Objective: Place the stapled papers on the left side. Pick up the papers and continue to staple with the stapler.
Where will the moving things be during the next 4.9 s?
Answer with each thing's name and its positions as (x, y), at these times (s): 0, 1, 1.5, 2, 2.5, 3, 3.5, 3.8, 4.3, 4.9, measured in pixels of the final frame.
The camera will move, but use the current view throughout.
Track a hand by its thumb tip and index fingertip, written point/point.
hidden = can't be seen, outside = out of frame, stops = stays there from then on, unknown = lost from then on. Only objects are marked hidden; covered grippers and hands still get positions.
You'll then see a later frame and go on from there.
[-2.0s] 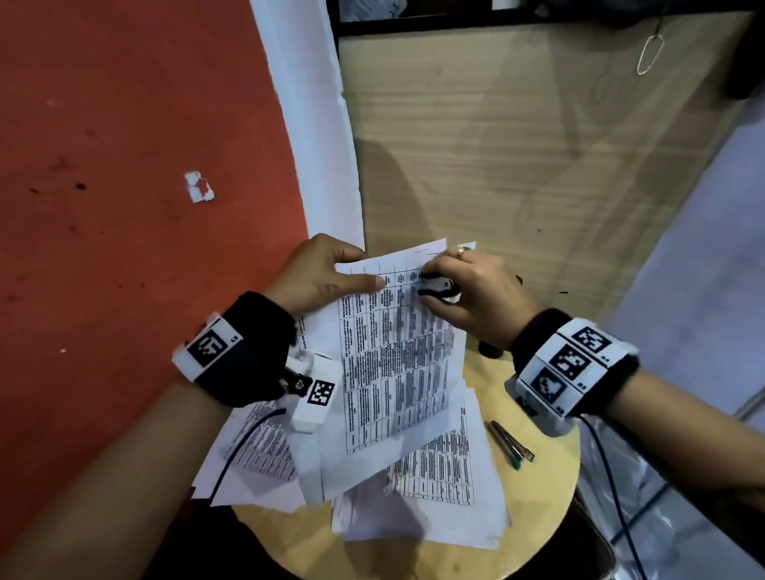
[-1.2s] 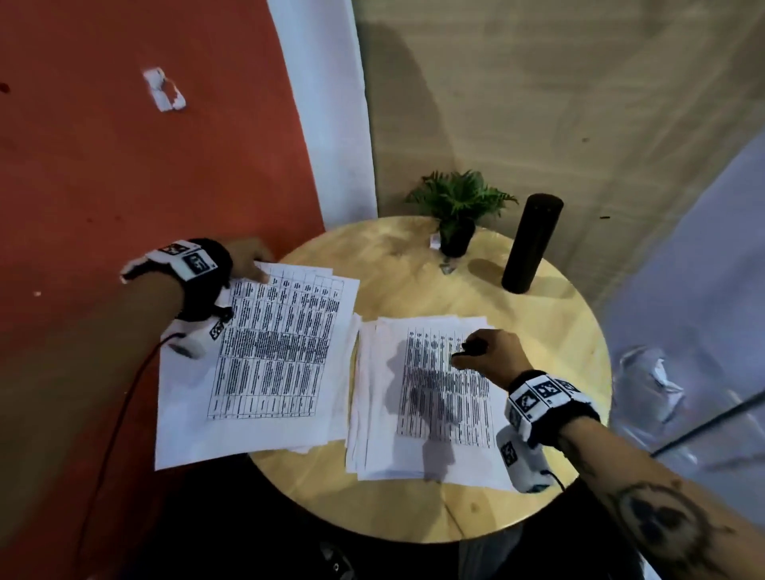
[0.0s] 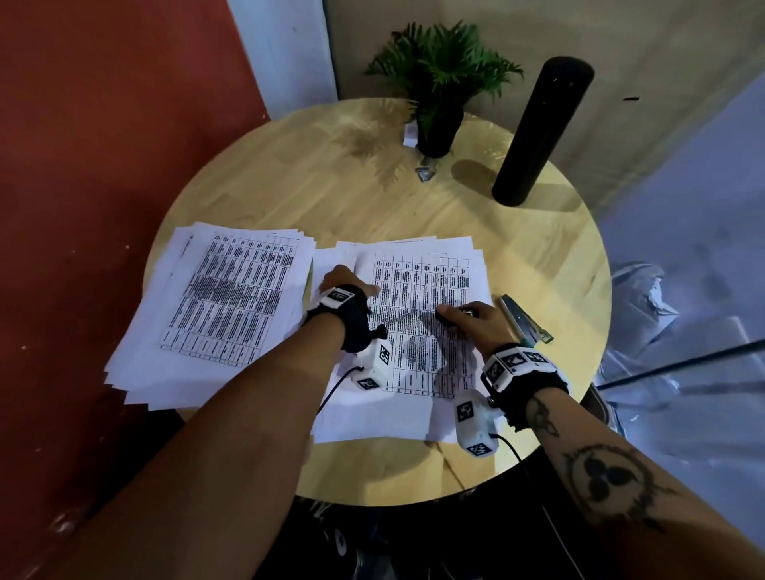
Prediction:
small black stapler: (454, 315) (487, 178) (518, 39) hidden hidden hidden hidden hidden outside (383, 23)
set of printed papers: (409, 332) (403, 252) hidden hidden hidden hidden hidden hidden hidden hidden
left hand: (381, 286)/(348, 283) (344, 189)/(342, 171) (286, 38)/outside unknown
right hand: (433, 304)/(444, 316) (438, 209)/(467, 161) (411, 150)/(438, 10) unknown

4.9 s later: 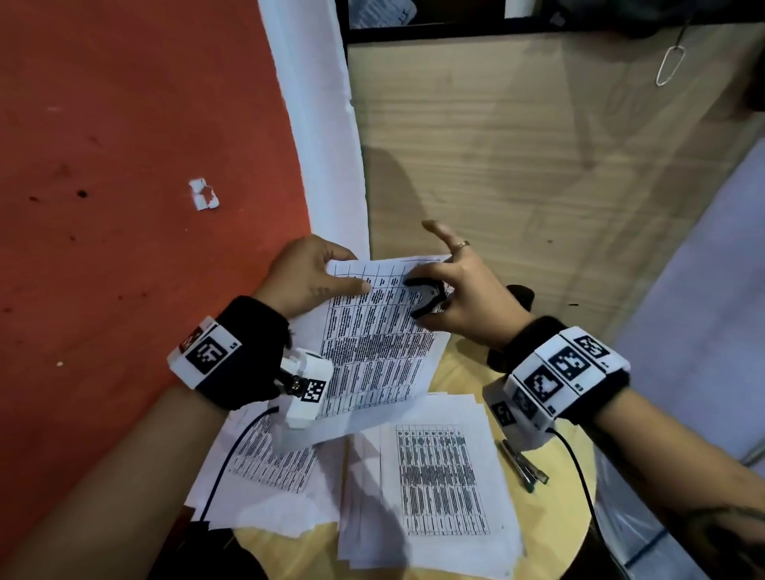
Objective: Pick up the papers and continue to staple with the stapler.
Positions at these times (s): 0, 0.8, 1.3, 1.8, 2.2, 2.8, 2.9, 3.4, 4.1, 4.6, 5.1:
small black stapler: (428, 295) (439, 276) (421, 282) (417, 285) (411, 285) (426, 262) (425, 263) (435, 321) (422, 340) (385, 380) (466, 455)
set of printed papers: (373, 344) (396, 361) (396, 381) (385, 385) (379, 390) (398, 356) (398, 364) (353, 354) (340, 361) (285, 379) (286, 415)
left hand: (381, 287)/(367, 277) (409, 279)/(398, 287) (416, 271)/(391, 278) (413, 272)/(393, 283) (402, 283)/(380, 283) (402, 261)/(401, 253) (403, 252)/(399, 256) (359, 256)/(344, 245) (309, 287)/(301, 284) (272, 384)/(268, 370) (245, 423)/(230, 424)
right hand: (419, 319)/(407, 283) (419, 301)/(414, 257) (414, 290)/(399, 253) (408, 285)/(392, 257) (398, 281)/(390, 265) (398, 274)/(402, 241) (398, 273)/(405, 243) (421, 332)/(423, 314) (408, 357)/(401, 331) (377, 381)/(377, 375) (456, 453)/(462, 462)

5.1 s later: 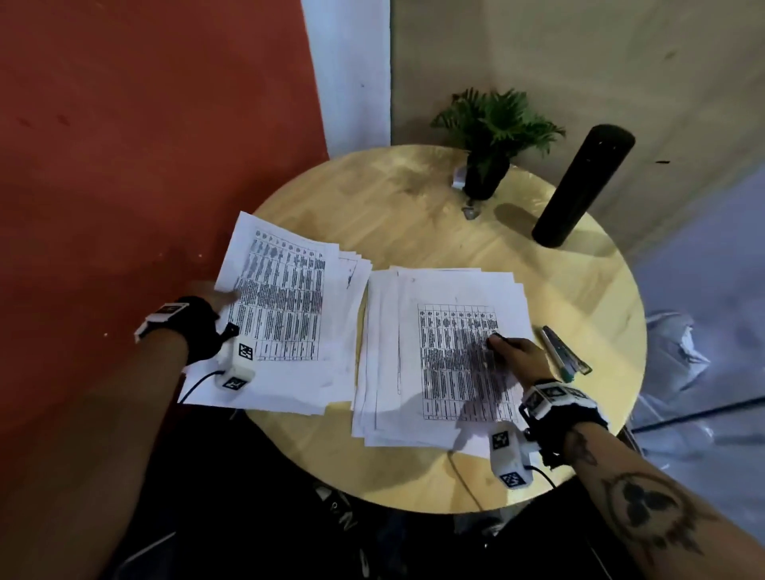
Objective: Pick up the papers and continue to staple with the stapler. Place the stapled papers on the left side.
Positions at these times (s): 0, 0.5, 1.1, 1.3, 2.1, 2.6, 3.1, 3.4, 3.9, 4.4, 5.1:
small black stapler: (497, 341) (504, 349) (502, 351) (500, 352) (532, 246) (607, 198) outside hidden (637, 82) (593, 91) (592, 111)
set of printed papers: (277, 305) (332, 305) hidden hidden hidden hidden hidden hidden hidden hidden hidden
set of printed papers: (452, 359) (452, 359) (448, 360) (446, 361) (440, 285) (468, 260) (519, 246) (541, 256) (512, 319) (500, 317) (482, 310)
left hand: (242, 295)/(225, 294) (300, 274)/(268, 250) (424, 305)/(401, 309) (410, 303)/(401, 301) (398, 251)/(389, 249) (467, 162)/(435, 64) (605, 42)/(488, 47) (635, 10)/(465, 2) (589, 52)/(459, 100) (598, 68)/(469, 108) (525, 97)/(478, 106)
right hand: (486, 339)/(491, 346) (498, 346)/(498, 346) (494, 349)/(498, 348) (495, 351)/(499, 347) (508, 271)/(507, 222) (557, 259)/(548, 167) outside/(745, 10) unknown

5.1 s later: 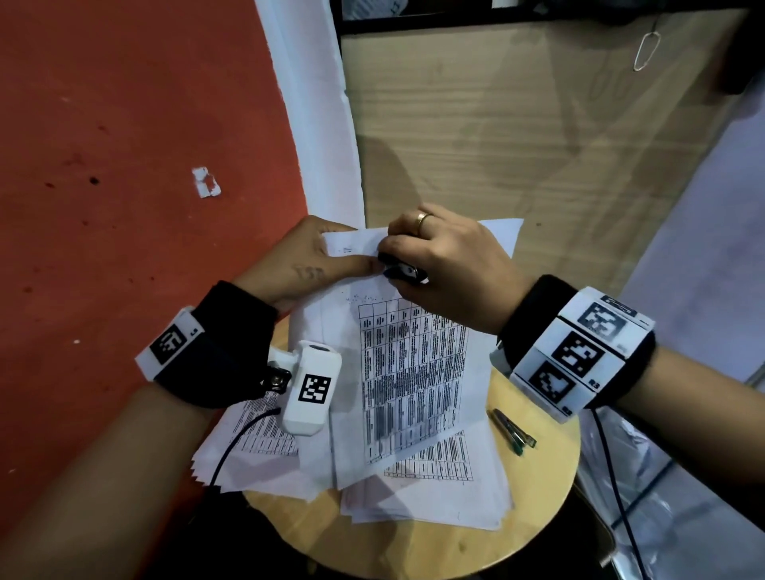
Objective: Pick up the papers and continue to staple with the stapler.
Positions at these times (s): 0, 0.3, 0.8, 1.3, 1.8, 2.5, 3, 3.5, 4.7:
small black stapler: (404, 269) (412, 255) (434, 255) (423, 262) (420, 272) (411, 262) (405, 269) (397, 274) (459, 343)
set of printed papers: (404, 353) (410, 340) (366, 319) (360, 325) (363, 334) (377, 356) (376, 368) (357, 368) (292, 416)
left hand: (387, 266)/(379, 268) (383, 258)/(385, 249) (356, 242)/(316, 217) (360, 250)/(335, 236) (381, 257)/(365, 221) (406, 265)/(388, 267) (395, 283)/(395, 268) (392, 288)/(384, 275) (303, 319)/(296, 323)
right hand: (395, 269)/(389, 258) (392, 265)/(385, 239) (417, 268)/(417, 247) (411, 287)/(403, 251) (406, 298)/(397, 261) (403, 270)/(390, 240) (400, 268)/(384, 250) (399, 272)/(389, 271) (445, 354)/(449, 338)

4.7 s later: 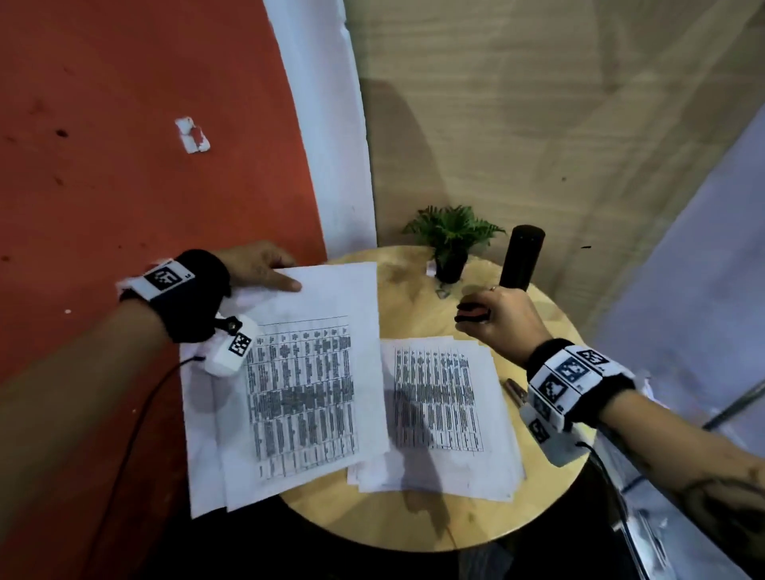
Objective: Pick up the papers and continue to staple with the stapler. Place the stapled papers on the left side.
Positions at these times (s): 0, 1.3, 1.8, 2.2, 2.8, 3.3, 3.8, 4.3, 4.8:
small black stapler: (473, 312) (479, 393) (476, 393) (476, 394) (476, 393) (462, 328) (458, 272) (479, 240) (448, 216)
set of printed papers: (293, 389) (271, 402) stops
set of printed papers: (438, 409) (438, 409) (438, 409) (438, 409) (429, 407) (426, 349) (415, 296) (414, 287) (429, 300)
left hand: (299, 287)/(293, 290) (388, 358)/(370, 354) (406, 366)/(376, 359) (405, 373)/(370, 350) (396, 366)/(380, 366) (389, 329)/(385, 317) (374, 268)/(332, 243) (411, 228)/(398, 224) (402, 210)/(396, 212)
right hand: (458, 323)/(462, 306) (465, 398)/(469, 396) (460, 396)/(469, 394) (461, 396)/(470, 392) (460, 398)/(468, 391) (452, 343)/(449, 321) (441, 292)/(434, 260) (451, 272)/(437, 228) (421, 246)/(420, 183)

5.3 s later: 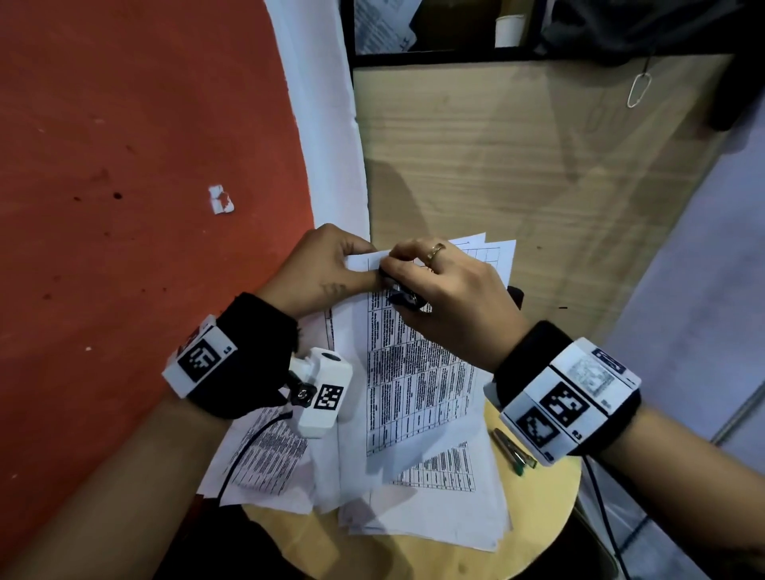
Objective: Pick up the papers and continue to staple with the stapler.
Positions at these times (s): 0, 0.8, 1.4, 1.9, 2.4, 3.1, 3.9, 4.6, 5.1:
small black stapler: (404, 292) (400, 289) (411, 290) (426, 274) (427, 323) (421, 297) (417, 282) (421, 284) (426, 276)
set of printed papers: (412, 365) (399, 374) (417, 380) (411, 363) (378, 333) (374, 345) (392, 363) (399, 369) (395, 363)
left hand: (398, 273)/(384, 279) (391, 282)/(367, 287) (387, 292)/(393, 287) (392, 283)/(389, 274) (368, 270)/(356, 277) (386, 286)/(369, 268) (414, 274)/(401, 275) (415, 276)/(406, 273) (411, 281)/(409, 269)
right hand: (402, 298)/(385, 271) (399, 297)/(388, 274) (399, 294)/(394, 277) (403, 282)/(403, 259) (418, 331)/(416, 309) (412, 321)/(398, 286) (412, 290)/(401, 256) (414, 281)/(402, 260) (406, 281)/(405, 258)

